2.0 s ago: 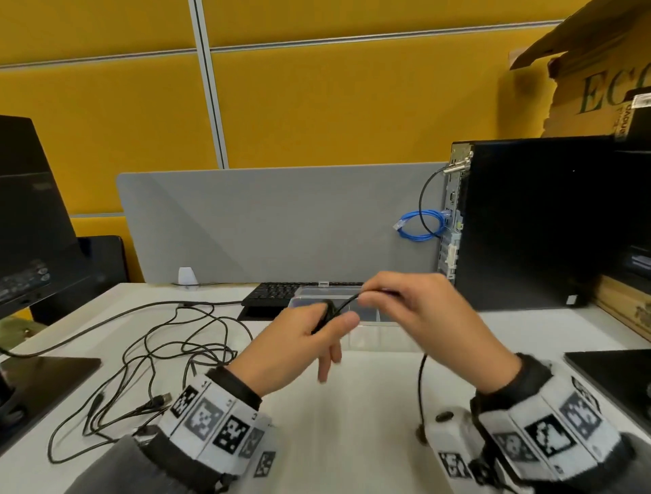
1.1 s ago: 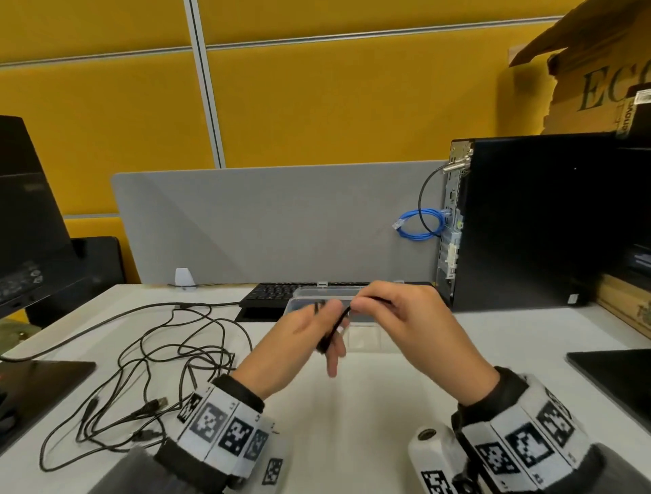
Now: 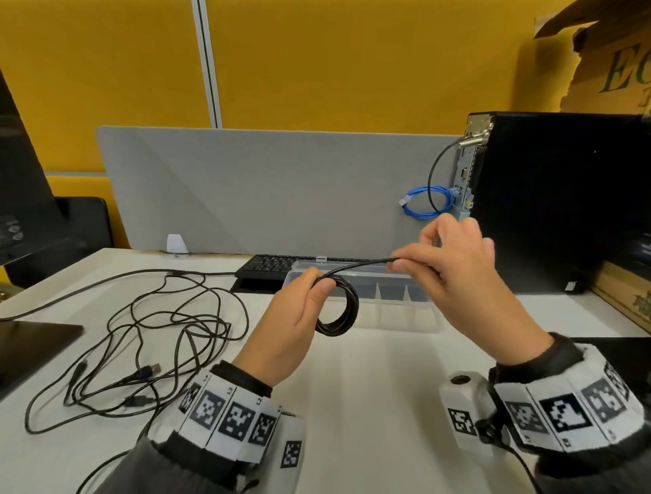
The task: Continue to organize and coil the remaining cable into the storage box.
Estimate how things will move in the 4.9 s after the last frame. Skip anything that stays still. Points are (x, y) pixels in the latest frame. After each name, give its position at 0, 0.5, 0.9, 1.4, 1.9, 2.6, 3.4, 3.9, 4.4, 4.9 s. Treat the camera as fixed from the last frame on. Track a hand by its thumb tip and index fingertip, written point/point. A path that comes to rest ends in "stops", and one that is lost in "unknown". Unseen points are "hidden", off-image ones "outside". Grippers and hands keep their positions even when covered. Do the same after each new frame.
black cable: (338, 305) (343, 304) (343, 303) (339, 305) (316, 287) (343, 302) (337, 312) (351, 311) (338, 273) (333, 296)
left hand: (328, 278)/(327, 305) (331, 279)/(355, 287) (328, 276)/(348, 299) (328, 278)/(349, 293) (309, 268)/(312, 286) (339, 274)/(354, 280) (378, 336)/(363, 303) (383, 328)/(383, 322) (363, 286)/(360, 285) (324, 293)/(329, 293)
right hand: (394, 265)/(387, 266) (364, 276)/(348, 275) (352, 289)/(339, 282) (331, 299)/(324, 283) (356, 295)/(336, 282) (363, 276)/(342, 276) (339, 294)/(339, 303) (350, 290)/(347, 312) (337, 263)/(335, 272) (327, 288)/(338, 289)

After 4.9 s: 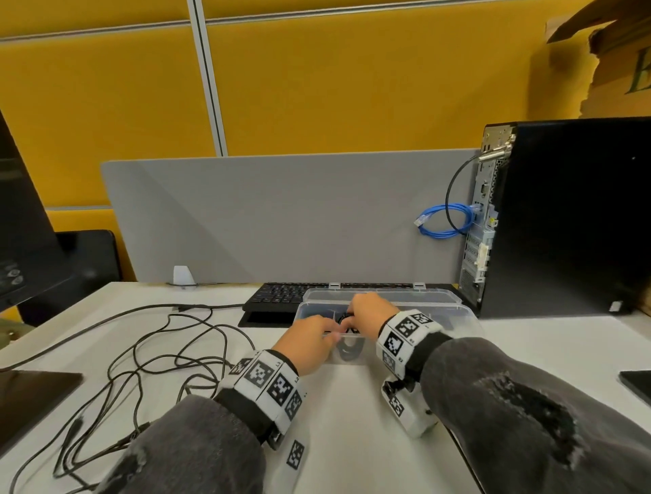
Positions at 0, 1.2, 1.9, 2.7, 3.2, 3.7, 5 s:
black cable: hidden outside (267, 355) (389, 262) (343, 431) (389, 403) (438, 324)
left hand: (339, 329)/(344, 328) (244, 274)/(256, 259) (219, 386)/(225, 397) (257, 319)/(255, 344) (287, 335)/(290, 347) outside (326, 326)/(327, 363)
right hand: (341, 320)/(353, 320) (228, 465)/(228, 432) (461, 224)/(466, 250) (416, 271)/(423, 299) (277, 353)/(285, 363) (354, 330)/(367, 371) (491, 318)/(488, 307)

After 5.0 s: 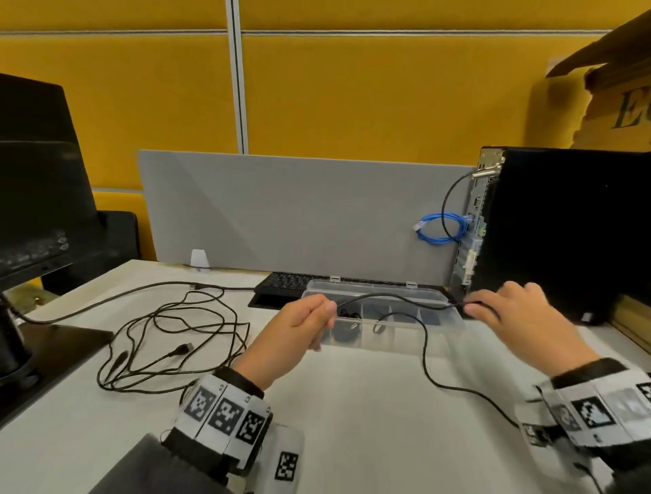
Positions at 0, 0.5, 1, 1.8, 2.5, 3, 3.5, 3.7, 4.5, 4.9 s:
black cable: (422, 306) (353, 333) (347, 344) (422, 252) (410, 270) (348, 331) (345, 329) (332, 325) (334, 262) (345, 315)
left hand: (331, 300)/(330, 327) (325, 287)/(350, 272) (344, 309)/(359, 342) (256, 285)/(268, 293) (303, 301)/(313, 315) (346, 304)/(379, 306) (347, 306)/(363, 348) (322, 293)/(355, 293) (269, 279)/(285, 290) (321, 287)/(332, 313)
right hand: (467, 307)/(468, 301) (352, 352)/(348, 350) (371, 299)/(354, 303) (548, 239)/(538, 253) (486, 261)/(490, 269) (357, 300)/(344, 320) (368, 290)/(353, 290) (329, 355)/(319, 362) (449, 295)/(469, 273) (360, 300)/(377, 255)

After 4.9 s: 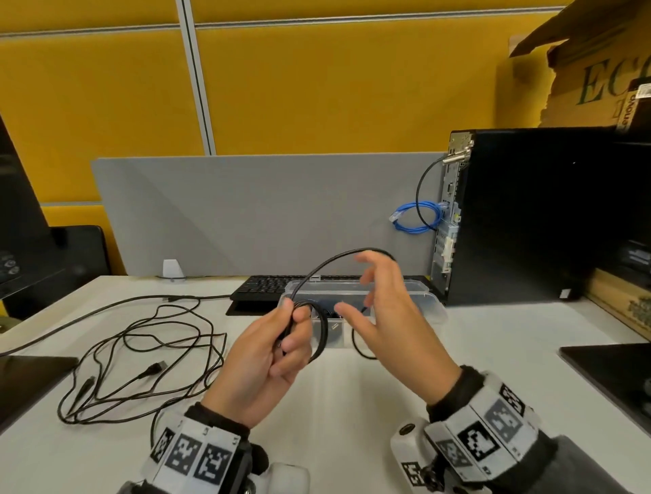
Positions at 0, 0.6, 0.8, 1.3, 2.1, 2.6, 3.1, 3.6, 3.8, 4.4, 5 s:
black cable: (315, 321) (329, 353) (303, 327) (331, 334) (291, 314) (315, 323) (314, 340) (326, 346) (327, 346) (319, 328) (304, 328)
left hand: (288, 292)/(301, 320) (311, 315)/(323, 345) (297, 297)/(333, 291) (322, 307)/(339, 335) (302, 307)/(311, 291) (314, 321)/(328, 333) (327, 325)/(344, 347) (334, 323)/(334, 345) (323, 318)/(320, 346) (299, 300)/(327, 317) (290, 298)/(303, 330)
right hand: (332, 302)/(347, 252) (354, 283)/(364, 294) (330, 339)/(340, 361) (340, 306)/(325, 313) (311, 367)/(306, 376) (334, 324)/(317, 324) (330, 316)/(324, 317) (321, 314)/(341, 345) (342, 316)/(341, 331) (323, 304)/(308, 301) (306, 318)/(318, 322)

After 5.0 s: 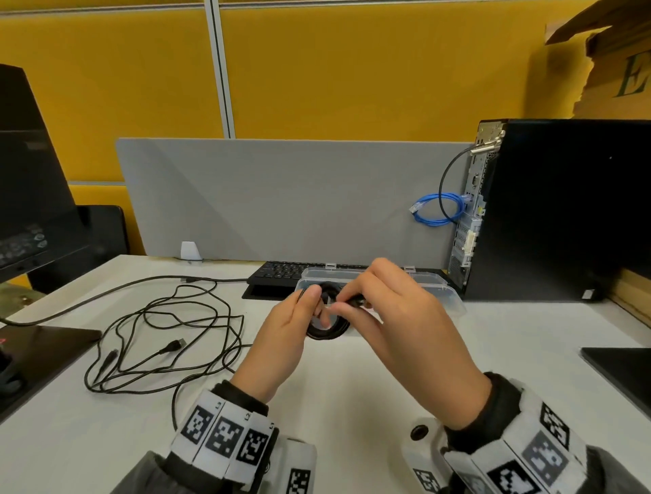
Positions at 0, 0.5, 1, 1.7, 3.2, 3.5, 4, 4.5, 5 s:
black cable: (328, 312) (328, 298) (345, 320) (337, 325) (334, 332) (356, 324) (396, 265) (375, 312) (374, 322)
left hand: (313, 282)/(325, 315) (335, 288)/(332, 295) (331, 284)/(342, 302) (324, 292)/(335, 308) (365, 352)/(359, 314) (371, 341)/(379, 351) (385, 301)/(375, 270) (374, 309)/(366, 320) (343, 294)/(351, 295)
right hand: (333, 301)/(343, 306) (358, 311)/(341, 317) (370, 276)/(364, 277) (325, 303)/(334, 305) (331, 314)/(321, 315) (350, 312)/(341, 315) (401, 254)/(397, 265) (376, 302)/(379, 306) (368, 252)/(356, 259)

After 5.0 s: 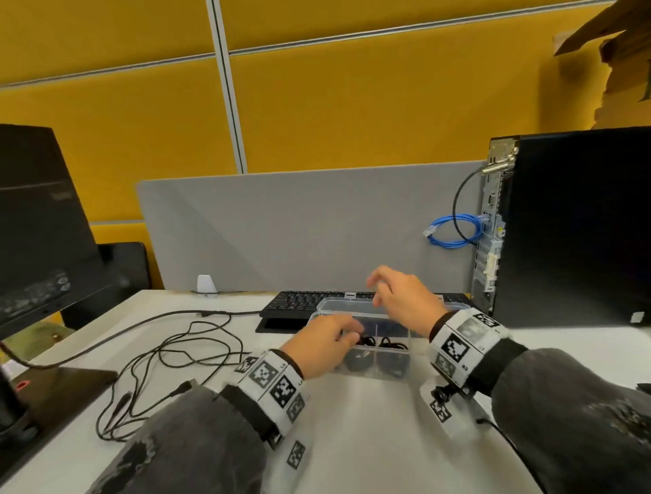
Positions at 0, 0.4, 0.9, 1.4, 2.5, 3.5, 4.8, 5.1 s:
black cable: (168, 377) (199, 396) (281, 348) (318, 322) (347, 301) (397, 303) (348, 357) (309, 356)
left hand: (355, 329)/(364, 329) (190, 357)/(195, 364) (256, 402)/(254, 321) (266, 332)/(254, 355) (335, 292)/(330, 308) (359, 285)/(355, 304) (354, 334)/(391, 365) (316, 322)/(335, 314)
right hand: (379, 283)/(368, 290) (229, 419)/(246, 393) (263, 271)/(256, 278) (549, 243)/(552, 240) (337, 322)/(329, 291) (389, 315)/(395, 348) (371, 312)/(360, 317) (325, 393)/(330, 416)

